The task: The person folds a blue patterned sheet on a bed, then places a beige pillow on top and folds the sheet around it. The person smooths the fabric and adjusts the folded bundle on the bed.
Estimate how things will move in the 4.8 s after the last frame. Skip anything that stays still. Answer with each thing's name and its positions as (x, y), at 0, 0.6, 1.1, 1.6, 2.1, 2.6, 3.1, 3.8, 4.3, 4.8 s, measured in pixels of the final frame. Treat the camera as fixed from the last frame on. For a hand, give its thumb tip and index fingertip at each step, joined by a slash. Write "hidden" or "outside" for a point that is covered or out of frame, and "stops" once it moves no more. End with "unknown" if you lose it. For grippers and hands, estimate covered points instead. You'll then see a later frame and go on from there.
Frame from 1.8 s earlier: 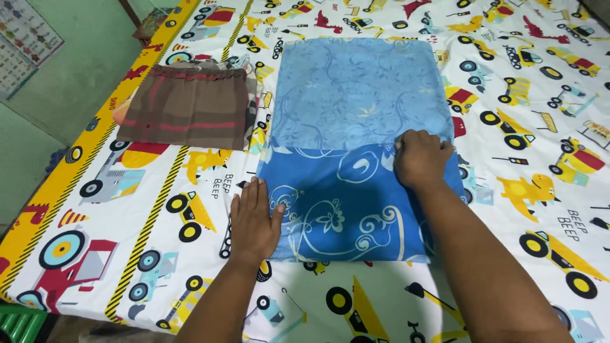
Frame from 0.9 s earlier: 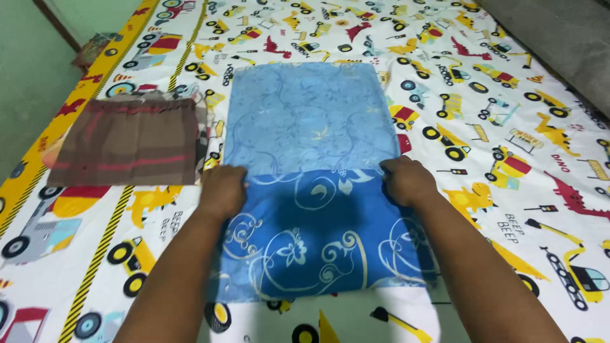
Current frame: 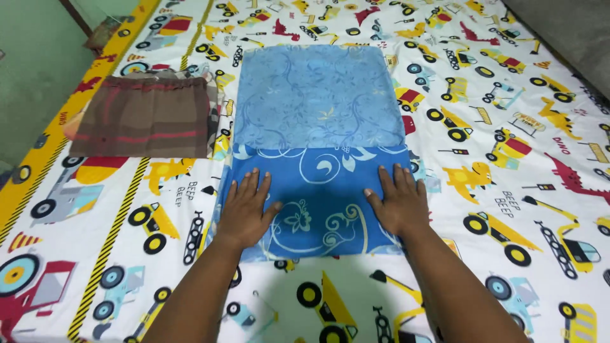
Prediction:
blue patterned pillowcase sheet: (319, 148) (314, 140) (314, 152) (317, 149) (316, 151) (315, 158) (311, 164) (316, 152) stops
left hand: (280, 201)/(267, 175) (219, 210)/(202, 200) (226, 222)/(203, 202) (275, 221)/(258, 207) (294, 165)/(280, 145) (305, 135)/(295, 119) (282, 125)/(268, 109) (296, 94)/(287, 77) (274, 81)/(256, 74) (275, 80)/(258, 72)
right hand: (366, 190)/(382, 170) (407, 202)/(416, 185) (409, 205)/(414, 187) (361, 217)/(370, 197) (343, 162)/(352, 141) (311, 141)/(316, 117) (339, 121)/(351, 100) (335, 91)/(341, 74) (345, 69)/(363, 57) (336, 62)/(350, 53)

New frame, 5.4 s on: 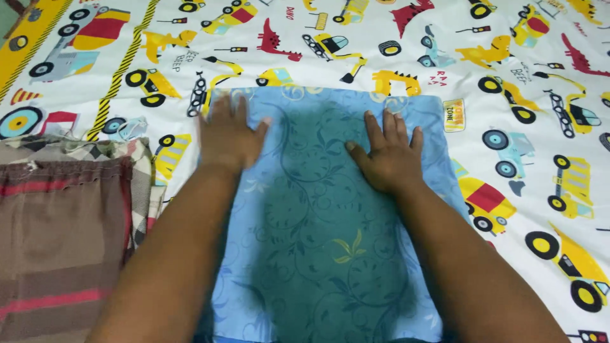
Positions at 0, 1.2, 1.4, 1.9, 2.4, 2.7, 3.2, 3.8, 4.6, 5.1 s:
blue patterned pillowcase sheet: (329, 243) (331, 282) (332, 294) (325, 332) stops
left hand: (270, 121)/(244, 101) (336, 280)/(324, 241) (306, 316)/(297, 270) (292, 341)/outside outside outside outside outside outside outside
right hand: (349, 144)/(369, 115) (351, 296)/(342, 253) (360, 332)/(372, 278) outside/(328, 316) outside/(374, 334) outside outside outside outside outside

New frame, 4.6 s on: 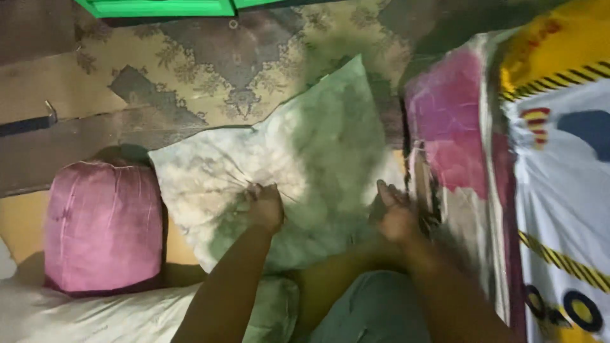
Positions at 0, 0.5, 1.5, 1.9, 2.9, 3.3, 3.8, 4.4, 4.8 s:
stained beige pillow: (286, 176) (283, 176) hidden outside outside outside outside outside outside
left hand: (278, 212)/(269, 186) (272, 195)/(268, 184) unknown
right hand: (380, 218)/(382, 192) (359, 206)/(362, 196) unknown

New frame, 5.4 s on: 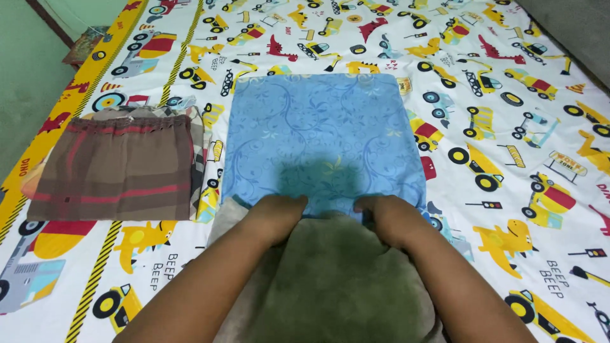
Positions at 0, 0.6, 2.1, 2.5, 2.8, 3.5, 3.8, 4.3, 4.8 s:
blue patterned pillowcase sheet: (322, 148) (323, 145) (302, 175) (302, 174) (303, 177) (303, 204) (291, 206) (307, 196) (301, 204)
stained beige pillow: (334, 286) (335, 285) (327, 296) (332, 298) (332, 295) (335, 310) stops
left hand: (312, 202)/(297, 211) (305, 205)/(300, 209) (197, 220)/(212, 210) (215, 258)/(219, 226) (232, 205)/(216, 207) (214, 239)/(222, 235) (267, 255)/(258, 211) (258, 235)/(250, 219) (256, 236)/(241, 233)
right hand: (369, 222)/(356, 211) (378, 220)/(376, 223) (415, 222)/(415, 213) (418, 220)/(417, 209) (428, 221)/(428, 206) (433, 207)/(435, 203) (434, 224)/(432, 215) (434, 247)/(437, 225) (426, 224)/(427, 214)

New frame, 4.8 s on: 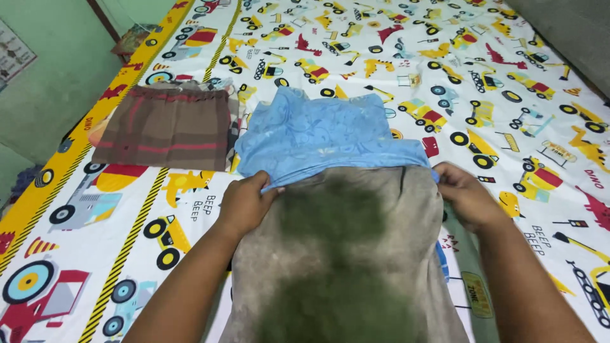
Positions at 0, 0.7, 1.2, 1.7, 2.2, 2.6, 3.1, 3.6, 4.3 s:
blue patterned pillowcase sheet: (324, 138) (330, 157) (332, 163) (348, 95) (321, 136) (333, 164) (367, 94) (343, 163) (351, 156)
stained beige pillow: (338, 257) (334, 278) (334, 280) (350, 226) (335, 255) (339, 280) (377, 239) (341, 269) (340, 268)
left hand: (277, 191)/(264, 188) (269, 194)/(263, 199) (242, 210)/(248, 205) (241, 150)/(250, 152) (273, 182)/(274, 166) (249, 214)/(258, 208) (279, 153)/(275, 156) (270, 192)/(276, 182) (272, 195)/(275, 191)
right hand: (423, 191)/(424, 183) (412, 198)/(417, 199) (422, 245)/(430, 227) (472, 162)/(467, 161) (402, 192)/(406, 175) (429, 233)/(417, 203) (445, 158)/(445, 154) (433, 196)/(437, 179) (428, 207)/(431, 184)

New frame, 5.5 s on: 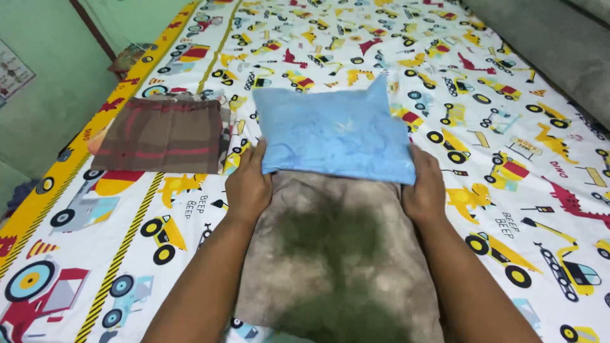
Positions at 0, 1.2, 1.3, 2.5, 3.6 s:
blue patterned pillowcase sheet: (335, 133) (341, 100) (348, 71) (354, 126) (356, 117)
stained beige pillow: (335, 238) (345, 200) (353, 185) (339, 234) (346, 202)
left hand: (267, 172)/(269, 151) (285, 165)/(290, 156) (283, 167)/(287, 161) (321, 172)/(318, 168) (282, 140)/(283, 160)
right hand: (409, 176)/(410, 148) (413, 158)/(411, 148) (410, 157)/(409, 145) (390, 202)/(392, 200) (414, 178)/(411, 179)

